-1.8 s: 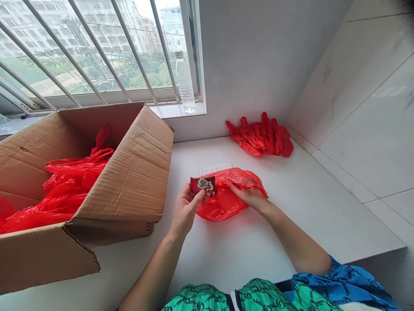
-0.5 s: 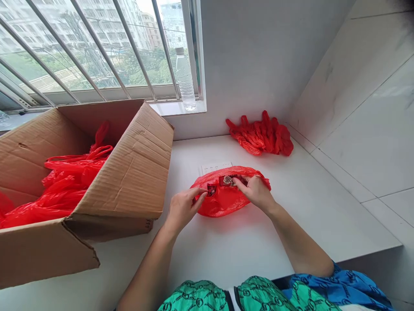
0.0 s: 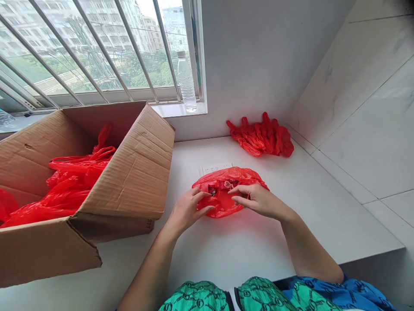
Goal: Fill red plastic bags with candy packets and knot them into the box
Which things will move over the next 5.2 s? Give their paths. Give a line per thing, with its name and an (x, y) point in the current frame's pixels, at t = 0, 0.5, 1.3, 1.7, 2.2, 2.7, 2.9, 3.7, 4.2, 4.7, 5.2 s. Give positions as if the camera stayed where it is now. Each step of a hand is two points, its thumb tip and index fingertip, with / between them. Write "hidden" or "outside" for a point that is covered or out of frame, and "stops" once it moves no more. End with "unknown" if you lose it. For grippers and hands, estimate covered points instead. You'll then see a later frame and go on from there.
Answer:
red plastic bag: (228, 194) (231, 194) (234, 200) (235, 193) (230, 191) (232, 194) (233, 197) (230, 200) (226, 195) (228, 199) (227, 204)
left hand: (213, 206)/(212, 199) (203, 197)/(207, 195) (230, 155)/(232, 155) (232, 173)/(222, 147) (218, 163)/(226, 158) (220, 166)/(223, 162) (228, 171)/(232, 171) (223, 167)/(229, 172) (199, 163)/(201, 163) (219, 195)/(223, 178) (223, 201)/(221, 184)
right hand: (235, 197)/(231, 199) (261, 181)/(262, 179) (218, 182)/(220, 152) (239, 149)/(229, 157) (230, 168)/(227, 172) (246, 173)/(250, 177) (240, 174)/(242, 180) (234, 177)/(231, 182) (263, 215)/(259, 203) (228, 192)/(224, 172) (224, 197)/(221, 181)

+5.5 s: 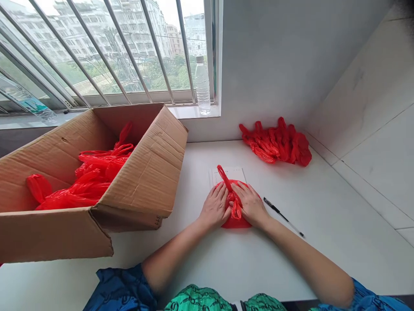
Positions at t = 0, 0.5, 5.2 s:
red plastic bag: (235, 209) (236, 209) (208, 204)
left hand: (231, 204)/(231, 188) (231, 204)/(232, 191) (142, 164)/(150, 158)

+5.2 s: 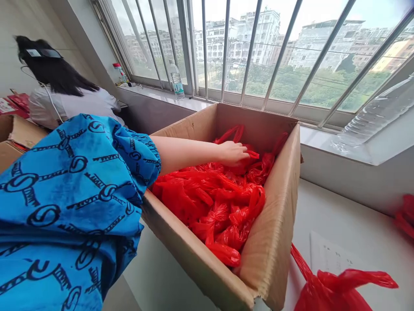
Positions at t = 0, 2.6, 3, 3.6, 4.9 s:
red plastic bag: (331, 295) hidden outside outside (236, 211)
left hand: (240, 165)/(247, 162) (203, 213)/(201, 196) outside/(377, 225) unknown

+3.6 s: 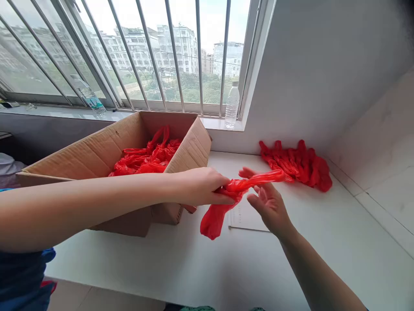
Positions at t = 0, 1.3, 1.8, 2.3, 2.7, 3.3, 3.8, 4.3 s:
red plastic bag: (219, 208) (148, 179) hidden hidden hidden hidden hidden hidden
red plastic bag: hidden hidden (288, 160) (288, 160) (280, 160) (248, 199) (255, 198) (255, 197)
left hand: (234, 200)/(216, 198) (163, 170)/(145, 179) (214, 154)/(212, 178) (231, 219)/(238, 217) (239, 234)/(248, 235) (222, 193)/(223, 190) (250, 205)/(252, 204) (240, 193)/(239, 187)

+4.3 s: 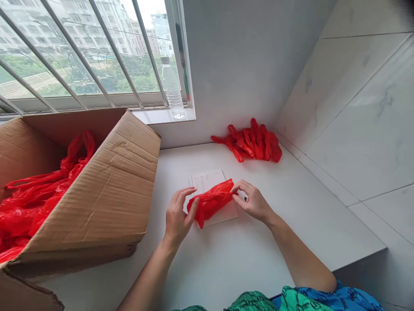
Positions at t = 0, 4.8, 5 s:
red plastic bag: (211, 201) (217, 201) (219, 200)
left hand: (197, 200)/(196, 192) (196, 209)/(194, 201) (199, 212)/(207, 203)

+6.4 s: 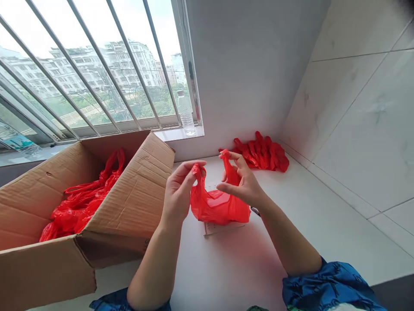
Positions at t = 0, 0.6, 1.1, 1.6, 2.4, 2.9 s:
red plastic bag: (219, 206) (224, 207) (222, 207) (221, 211) (216, 192) (223, 203)
left hand: (196, 171)/(204, 165) (220, 188)/(215, 166) (210, 176)/(217, 171) (216, 183)/(221, 182) (182, 170)/(180, 168) (223, 204)/(220, 191)
right hand: (218, 187)/(221, 157) (228, 164)/(218, 169) (224, 185)/(218, 187) (229, 182)/(229, 186) (252, 204)/(256, 207) (229, 209)/(220, 184)

